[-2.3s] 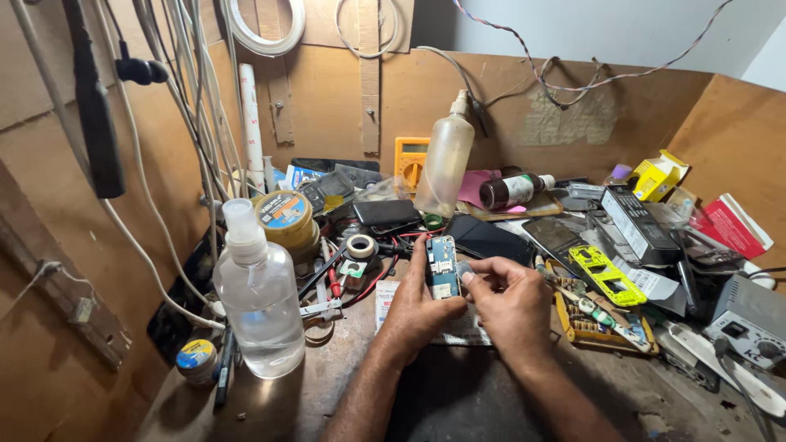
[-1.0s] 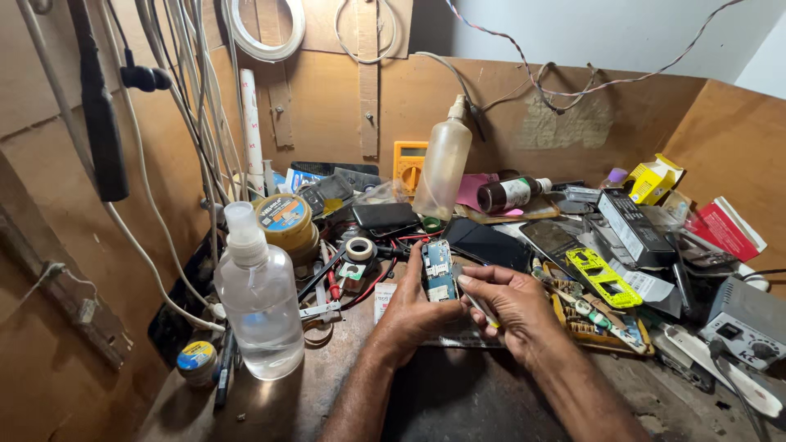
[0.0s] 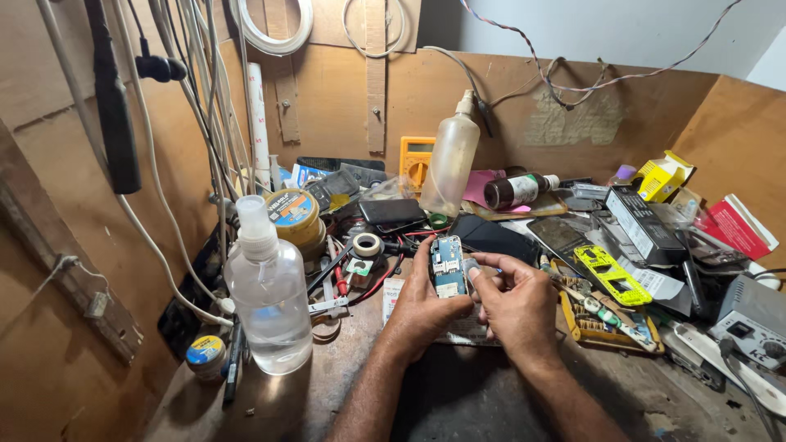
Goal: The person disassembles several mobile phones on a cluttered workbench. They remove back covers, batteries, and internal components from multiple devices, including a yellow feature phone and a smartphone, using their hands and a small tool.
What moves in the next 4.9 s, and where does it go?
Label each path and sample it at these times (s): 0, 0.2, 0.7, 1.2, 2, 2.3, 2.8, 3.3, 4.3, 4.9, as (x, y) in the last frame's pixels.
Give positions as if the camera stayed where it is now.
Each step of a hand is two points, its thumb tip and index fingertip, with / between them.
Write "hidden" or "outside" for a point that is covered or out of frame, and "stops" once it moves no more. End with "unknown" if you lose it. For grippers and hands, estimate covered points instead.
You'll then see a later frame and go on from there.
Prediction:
thin metal pry tool: (475, 280) (474, 280) (482, 299) (483, 299) (479, 285) (479, 286) (479, 293) (482, 292) (481, 291) (484, 318)
right hand: (472, 271)/(471, 258) (472, 271)/(471, 259) (468, 270)/(464, 259) (470, 273)/(465, 259) (472, 259)/(472, 245) (472, 261)/(471, 250) (469, 263)/(467, 252) (474, 263)/(469, 255) (471, 261)/(467, 250) (468, 280)/(467, 282)

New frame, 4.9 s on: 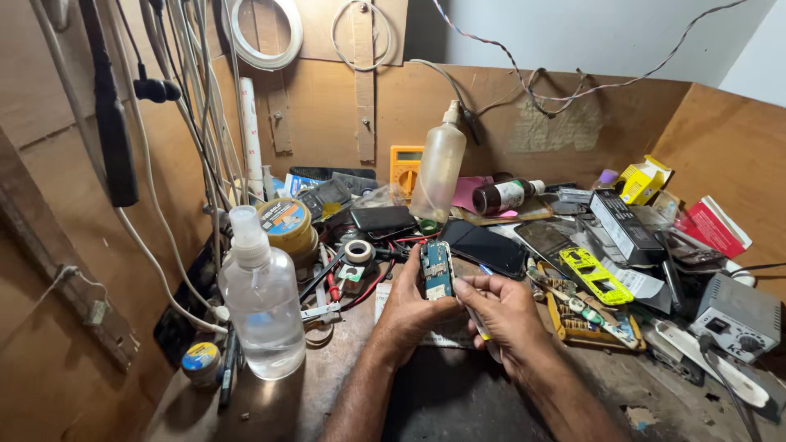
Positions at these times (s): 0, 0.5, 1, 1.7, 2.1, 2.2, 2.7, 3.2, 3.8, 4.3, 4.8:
phone circuit board with screen: (436, 270) (426, 268) (418, 282) (425, 284) (430, 287) (432, 285) (445, 289) (451, 288) (457, 290) (448, 285) (451, 287)
white phone front cover with keypad: (450, 273) (445, 283) (454, 285) (575, 258) (583, 277) stops
thin metal pry tool: (476, 322) (477, 323) (486, 326) (611, 298) (631, 271) (617, 256) (536, 278) (542, 282) (551, 289) stops
left hand: (459, 304)/(424, 243) (430, 280)/(441, 252) (399, 256)/(431, 254) (413, 256)/(434, 249) (425, 274)/(439, 258) (434, 285)/(443, 256) (452, 291)/(455, 269) (447, 308)/(458, 265) (450, 314)/(465, 266) (428, 273)/(454, 262) (444, 299)/(452, 262)
right hand: (460, 284)/(459, 286) (457, 284)/(459, 287) (460, 286)/(468, 281) (586, 264)/(598, 262) (607, 269)/(628, 264) (597, 263)/(614, 251) (535, 277)/(534, 264) (484, 280)/(492, 261) (456, 293)/(479, 259) (455, 327)/(466, 291) (488, 300)/(492, 298)

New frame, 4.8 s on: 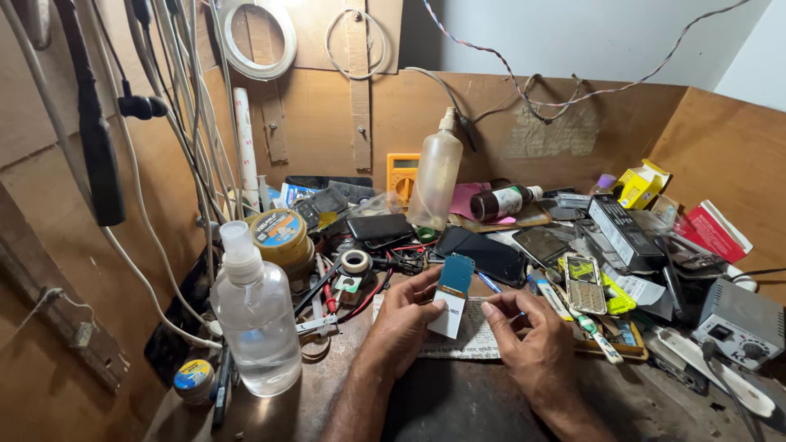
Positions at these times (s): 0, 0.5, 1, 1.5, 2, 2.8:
phone circuit board with screen: (451, 295) (454, 288) (447, 306) stops
left hand: (443, 307)/(450, 269) (430, 296)/(441, 271) (432, 322)/(433, 283) (447, 338)/(431, 299) (446, 336)/(430, 299) (438, 335)/(431, 298)
right hand: (488, 307)/(491, 305) (473, 325)/(475, 318) (497, 305)/(495, 299) (658, 309)/(672, 302) (715, 312)/(718, 315) (747, 354)/(747, 358)

